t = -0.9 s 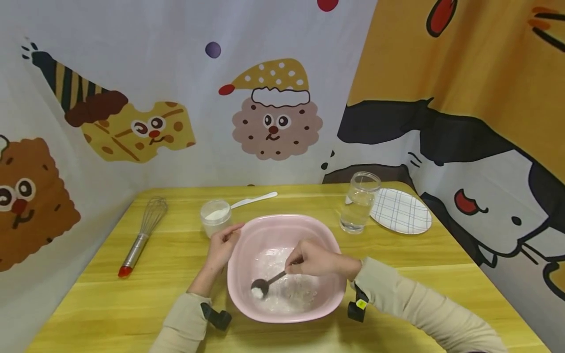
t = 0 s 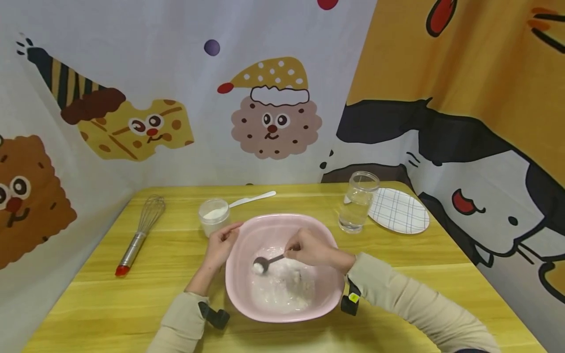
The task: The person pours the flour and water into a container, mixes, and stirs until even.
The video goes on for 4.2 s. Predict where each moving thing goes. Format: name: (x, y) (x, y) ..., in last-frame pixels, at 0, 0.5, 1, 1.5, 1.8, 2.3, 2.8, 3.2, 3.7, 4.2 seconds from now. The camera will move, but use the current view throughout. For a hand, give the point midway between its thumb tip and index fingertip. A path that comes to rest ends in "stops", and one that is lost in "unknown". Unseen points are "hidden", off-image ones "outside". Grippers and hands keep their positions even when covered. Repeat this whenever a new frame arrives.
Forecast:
dark brown spoon: (270, 261) (308, 272) (273, 268) (284, 263) (286, 257) (286, 257) (278, 265) (304, 261) (275, 288) (312, 253)
right hand: (289, 257) (321, 257) (292, 262) (298, 262) (300, 257) (299, 258) (295, 267) (317, 254) (295, 281) (319, 257)

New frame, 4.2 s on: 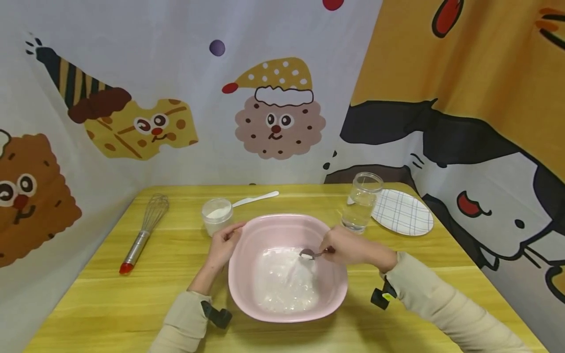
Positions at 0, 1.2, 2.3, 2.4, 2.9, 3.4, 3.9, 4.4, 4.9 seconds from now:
dark brown spoon: (315, 254) (299, 247) (279, 267) (280, 283) (298, 246) (283, 292) (298, 245) (282, 291) (309, 242)
right hand: (322, 257) (307, 251) (299, 260) (299, 271) (313, 242) (301, 275) (315, 240) (299, 273) (319, 238)

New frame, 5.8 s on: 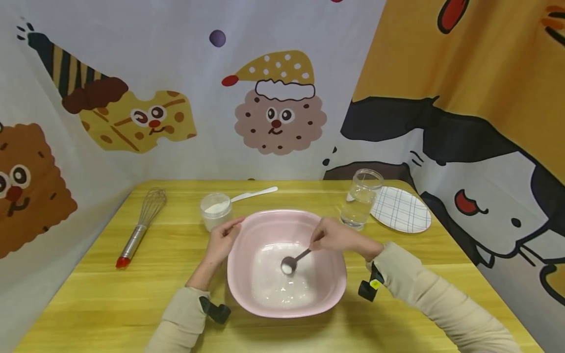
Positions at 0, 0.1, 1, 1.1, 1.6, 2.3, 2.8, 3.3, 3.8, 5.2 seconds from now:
dark brown spoon: (296, 259) (298, 243) (308, 242) (298, 242) (307, 268) (292, 285) (289, 263) (302, 248) (294, 253) (294, 254)
right hand: (312, 250) (311, 243) (322, 240) (315, 241) (324, 254) (311, 267) (311, 256) (315, 248) (305, 256) (307, 255)

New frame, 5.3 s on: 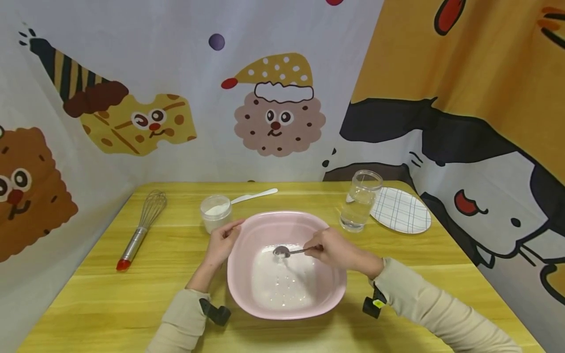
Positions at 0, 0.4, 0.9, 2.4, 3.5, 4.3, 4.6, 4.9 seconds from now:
dark brown spoon: (293, 252) (296, 254) (289, 278) (306, 277) (282, 243) (311, 252) (286, 278) (304, 267)
right hand: (307, 255) (309, 255) (310, 268) (320, 257) (296, 239) (325, 242) (306, 261) (320, 252)

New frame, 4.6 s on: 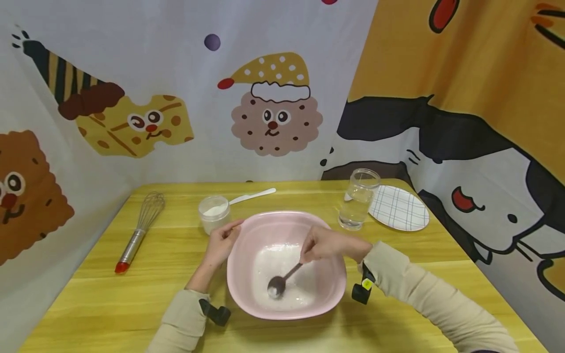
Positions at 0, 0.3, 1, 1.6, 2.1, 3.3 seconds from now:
dark brown spoon: (285, 277) (303, 266) (284, 275) (275, 270) (274, 283) (289, 265)
right hand: (305, 261) (319, 251) (300, 257) (295, 257) (292, 266) (310, 254)

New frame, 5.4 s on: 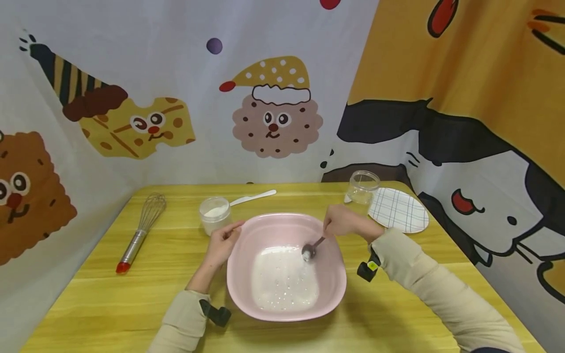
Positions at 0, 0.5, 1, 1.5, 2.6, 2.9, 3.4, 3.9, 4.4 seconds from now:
dark brown spoon: (313, 246) (268, 270) (313, 252) (273, 271) (290, 290) (307, 252) (306, 264) (302, 270) (295, 284)
right hand: (328, 238) (291, 262) (326, 245) (295, 264) (308, 275) (322, 246) (322, 253) (317, 255) (311, 262)

